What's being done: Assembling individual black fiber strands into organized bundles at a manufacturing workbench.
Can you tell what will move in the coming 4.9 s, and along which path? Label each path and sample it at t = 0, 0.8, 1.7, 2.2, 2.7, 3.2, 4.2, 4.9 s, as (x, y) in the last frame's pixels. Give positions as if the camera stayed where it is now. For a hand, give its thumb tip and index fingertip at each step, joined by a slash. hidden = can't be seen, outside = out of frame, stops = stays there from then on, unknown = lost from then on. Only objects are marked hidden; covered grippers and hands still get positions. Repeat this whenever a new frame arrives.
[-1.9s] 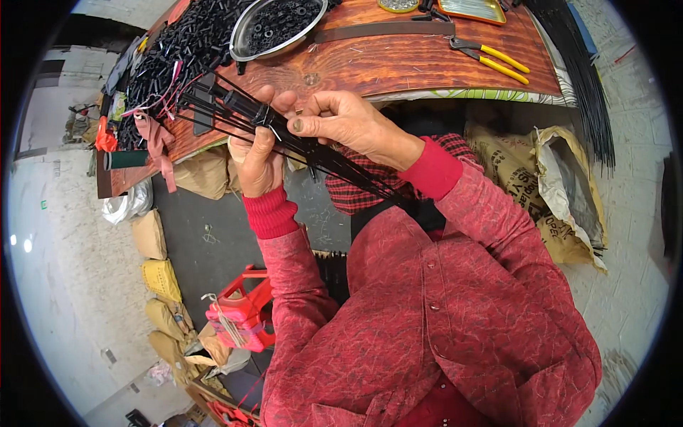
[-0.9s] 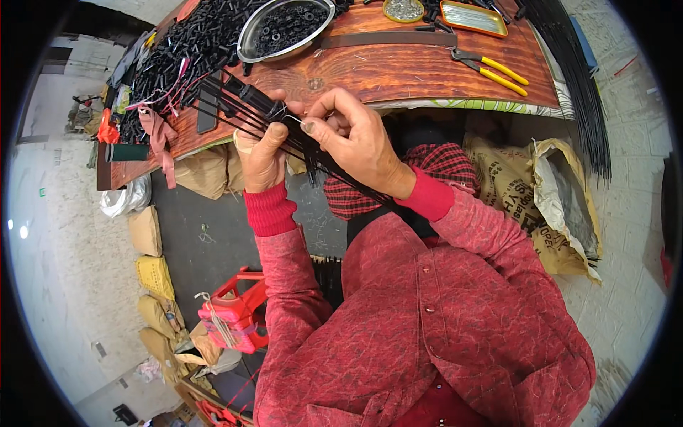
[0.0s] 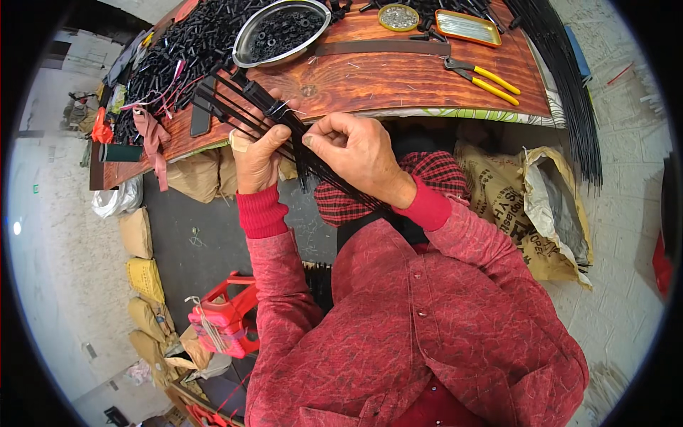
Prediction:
black umbrella rib assembly: (295, 137) (308, 134) (313, 137) (311, 140) (306, 140) (308, 139) (304, 145) (305, 145)
left hand: (285, 127)/(270, 95) (299, 116)/(291, 96) (308, 115)/(297, 93) (302, 123)/(288, 95) (292, 112)/(279, 92) (295, 115)/(282, 93) (294, 117)/(281, 96) (295, 123)/(277, 92)
right hand: (310, 141)/(318, 137) (322, 130)/(334, 129) (322, 130)/(337, 131) (325, 137)/(339, 135) (325, 147)/(334, 139) (325, 141)/(338, 143) (326, 144)/(337, 151) (320, 145)/(340, 154)

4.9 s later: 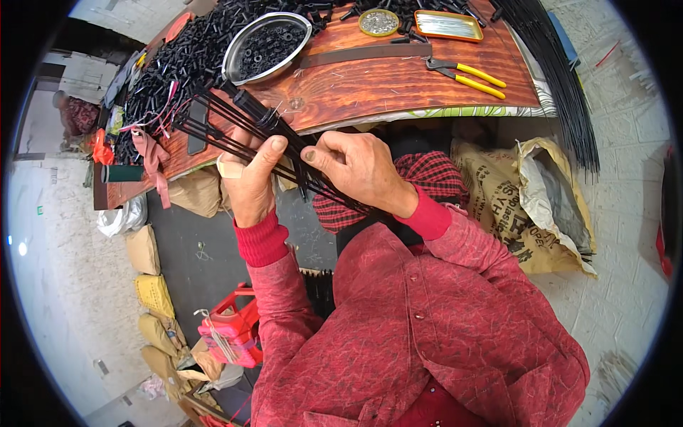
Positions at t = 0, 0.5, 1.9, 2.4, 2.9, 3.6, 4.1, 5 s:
black umbrella rib assembly: (292, 158) (299, 158) (298, 153) (298, 155) (294, 149) (291, 143) (297, 143) (301, 146)
left hand: (281, 137)/(263, 109) (293, 134)/(272, 102) (288, 134)/(271, 102) (287, 143)/(274, 108) (279, 129)/(269, 97) (275, 119)/(264, 96) (282, 115)/(272, 98) (289, 119)/(275, 102)
right hand: (307, 156)/(328, 163) (307, 146)/(337, 163) (313, 158)/(335, 163) (311, 167)/(331, 172) (311, 154)/(330, 160) (308, 151)/(321, 150) stops

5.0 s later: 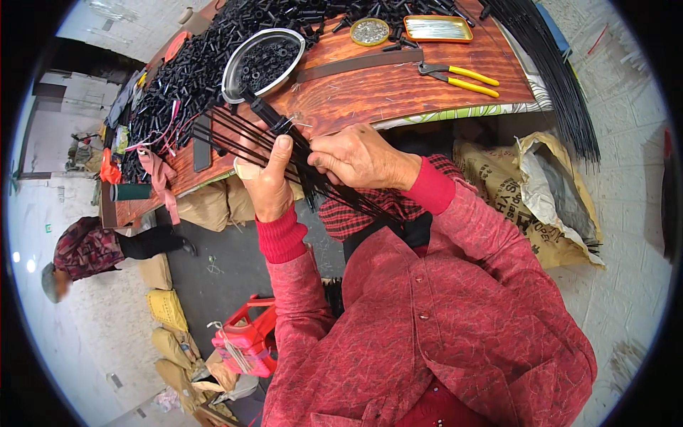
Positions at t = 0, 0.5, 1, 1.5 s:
left hand: (288, 135)/(273, 120) (294, 144)/(274, 121) (281, 142)/(269, 119) (272, 145)/(263, 113)
right hand: (315, 162)/(325, 162) (307, 161)/(323, 166) (302, 173)/(326, 173) (309, 159)/(318, 152)

